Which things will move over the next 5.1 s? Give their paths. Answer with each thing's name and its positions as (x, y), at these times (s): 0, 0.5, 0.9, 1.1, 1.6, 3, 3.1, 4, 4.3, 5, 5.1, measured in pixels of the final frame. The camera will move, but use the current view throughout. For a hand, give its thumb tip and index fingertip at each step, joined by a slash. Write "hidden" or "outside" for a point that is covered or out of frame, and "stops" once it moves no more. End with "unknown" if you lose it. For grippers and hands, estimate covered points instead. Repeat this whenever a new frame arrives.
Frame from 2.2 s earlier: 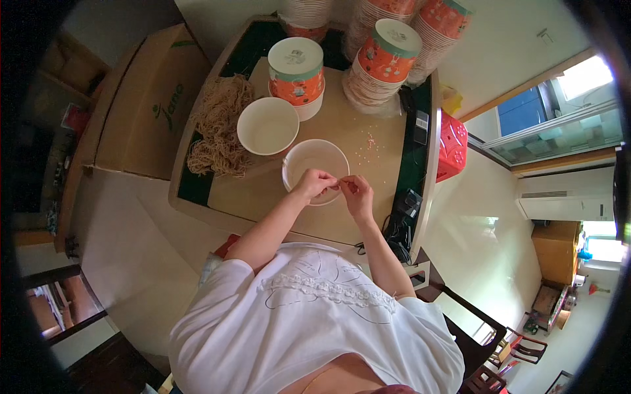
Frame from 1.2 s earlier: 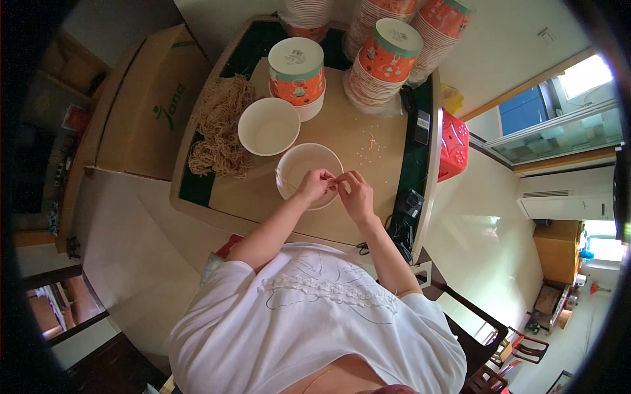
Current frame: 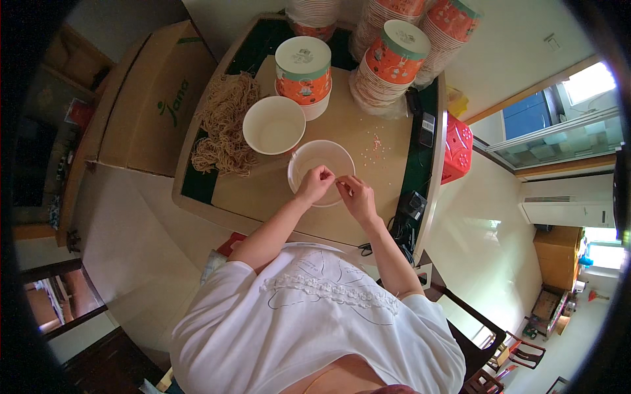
orange paper bucket: (321, 172) (320, 172) (320, 173) (319, 173) (321, 173) (317, 204) (315, 204) (436, 28) (409, 13) (406, 38) (404, 43)
piece of tan twine: (335, 179) (333, 179) (334, 179) (336, 178) (340, 178) (347, 203) (347, 203) hidden hidden hidden hidden
left hand: (332, 175)/(331, 177) (328, 173)/(323, 164) (333, 169)/(331, 168) (336, 174)/(333, 177) (334, 174)/(329, 180) (344, 213)/(341, 218) (344, 215)/(341, 220) (438, 114)/(435, 111) (419, 64)/(420, 61) (405, 110)/(407, 100) (403, 114)/(406, 103)
right hand: (340, 186)/(341, 183) (341, 186)/(341, 185) (340, 185)/(341, 183) (340, 184)/(341, 181) (344, 186)/(344, 185) (348, 191)/(348, 190) (347, 191)/(347, 191) (459, 75)/(467, 72) (437, 27)/(446, 18) (436, 25)/(431, 12) (419, 36)/(412, 25)

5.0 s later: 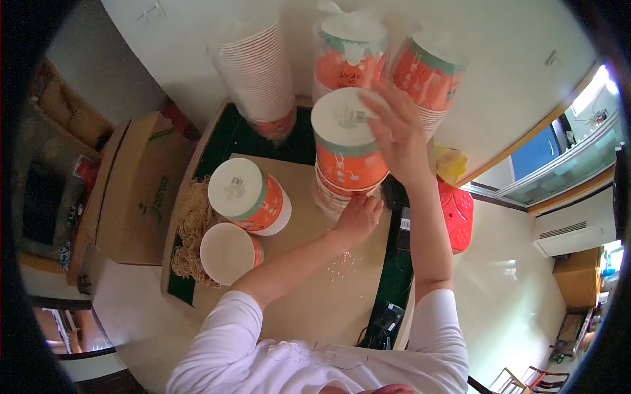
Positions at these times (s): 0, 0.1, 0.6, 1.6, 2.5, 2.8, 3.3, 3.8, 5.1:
piece of tan twine: hidden hidden hidden hidden (175, 304) (154, 284) (199, 341) (281, 378) (313, 335)
left hand: (372, 217)/(376, 202) (370, 223)/(374, 208) (244, 274)/(238, 265) (195, 253)/(194, 250) (176, 302)/(174, 298) (121, 302)/(118, 297) (205, 341)/(201, 339) (277, 379)/(277, 379) (307, 314)/(304, 312)
right hand: (388, 115)/(380, 94) (368, 136)/(357, 120) (370, 153)/(369, 136) (333, 304)/(338, 289) (182, 313)/(161, 287) (187, 291)/(178, 278) (202, 347)/(197, 328) (285, 383)/(285, 381) (325, 314)/(325, 314)

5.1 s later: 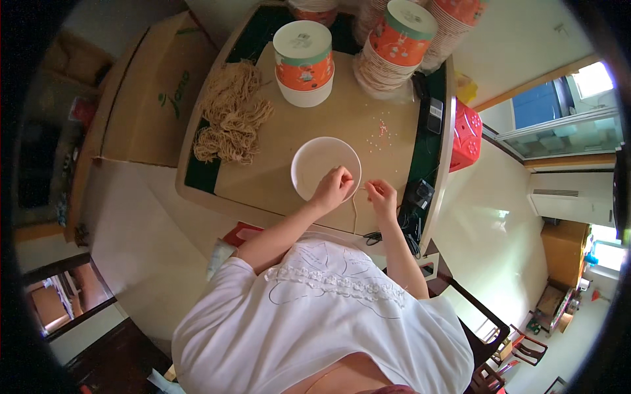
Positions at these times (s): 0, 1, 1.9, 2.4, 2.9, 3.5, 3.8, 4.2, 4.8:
orange paper bucket: (325, 170) (326, 170) (316, 157) (316, 157) (321, 162) (311, 172) (315, 175) (315, 166) (313, 159)
piece of tan twine: (355, 207) (355, 206) (335, 169) (336, 168) (341, 171) (329, 188) (333, 210) (326, 211) (338, 171)
left hand: (351, 182)/(347, 180) (354, 183)/(353, 183) (331, 176)/(334, 167) (330, 174)/(332, 165) (332, 172)/(336, 168) (326, 168)/(324, 167) (331, 171)/(335, 170) (339, 172)/(336, 172) (343, 179)/(340, 176)
right hand: (367, 183)/(366, 184) (363, 182)/(361, 182) (338, 168)/(338, 168) (338, 169)/(339, 169) (341, 172)/(342, 171) (342, 191)/(347, 178) (341, 181)/(338, 174) (342, 170)/(344, 169) (345, 169)/(344, 168)

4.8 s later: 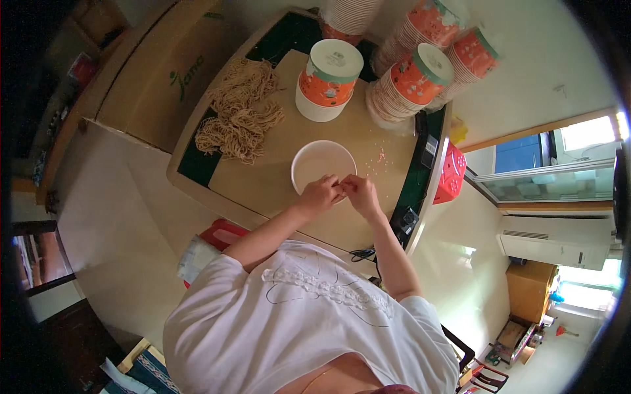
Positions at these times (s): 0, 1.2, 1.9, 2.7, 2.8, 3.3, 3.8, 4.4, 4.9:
piece of tan twine: (339, 187) (342, 192) (340, 193) (342, 191) (342, 191) (335, 189) (337, 190) (344, 199) (347, 207)
left hand: (343, 196)/(340, 192) (342, 185)/(336, 190) (339, 188)/(341, 190) (339, 188)/(341, 189) (339, 188)/(341, 189) (332, 174)/(330, 177) (337, 179)/(333, 176) (341, 199)/(336, 199) (344, 201)/(339, 203)
right hand: (345, 187)/(344, 186) (344, 193)/(345, 190) (343, 194)/(342, 191) (344, 192)/(342, 193) (343, 192)/(341, 193) (338, 196)/(341, 197) (341, 194)/(342, 193) (343, 202)/(345, 199) (341, 205)/(343, 202)

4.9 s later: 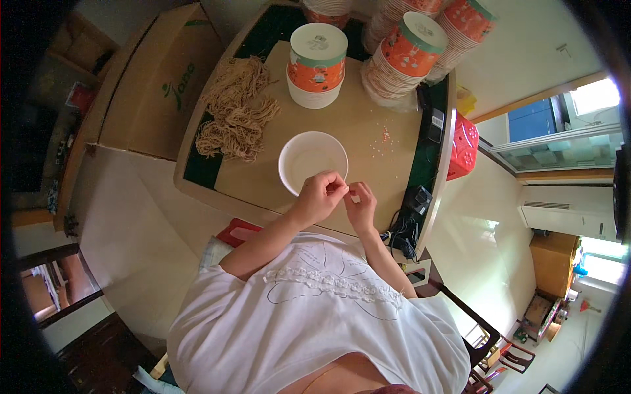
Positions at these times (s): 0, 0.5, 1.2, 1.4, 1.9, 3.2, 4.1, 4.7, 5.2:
orange paper bucket: (314, 164) (311, 166) (321, 175) (324, 180) (309, 195) (298, 190) stops
piece of tan twine: (350, 193) (340, 194) (282, 213) (286, 184) (328, 197) (333, 178) (329, 170) (335, 175) (331, 169)
left hand: (345, 188)/(340, 190) (338, 224)/(334, 224) (265, 194)/(263, 196) (275, 167)/(273, 166) (325, 191)/(327, 193) (326, 179)/(329, 170) (327, 169)/(327, 170) (332, 175)/(332, 172) (328, 165)/(325, 169)
right hand: (346, 191)/(347, 188) (348, 192)/(348, 187) (352, 179)/(354, 160) (351, 195)/(360, 171) (341, 207)/(345, 190) (346, 178)/(343, 176) (336, 172)/(336, 172) (340, 171)/(338, 175) (334, 171)/(334, 169)

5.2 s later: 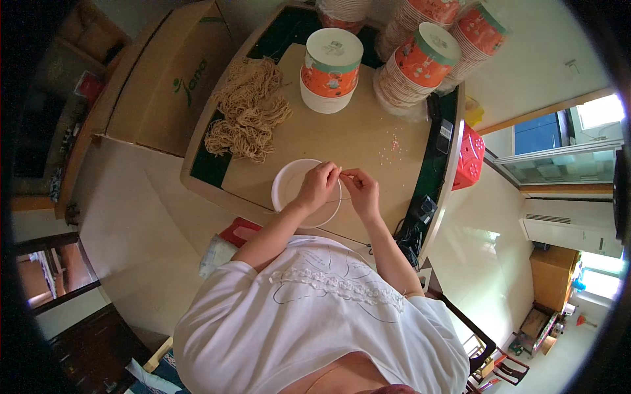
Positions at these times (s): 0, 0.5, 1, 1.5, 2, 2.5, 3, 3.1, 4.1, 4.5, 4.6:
orange paper bucket: (307, 193) (307, 193) (307, 193) (307, 193) (307, 193) (302, 174) (316, 171) (316, 171) (310, 176) (310, 182) (310, 183)
piece of tan twine: (341, 175) (345, 177) (346, 182) (346, 181) (337, 174) (331, 176) (307, 183) (307, 182) (306, 180) (298, 184) (299, 183)
left hand: (339, 171)/(335, 175) (338, 179)/(342, 174) (340, 184)/(340, 176) (340, 180)/(339, 178) (335, 171)/(331, 181) (333, 190)/(331, 173) (331, 185)/(331, 167) (331, 187)/(332, 167) (334, 186)/(337, 183) stops

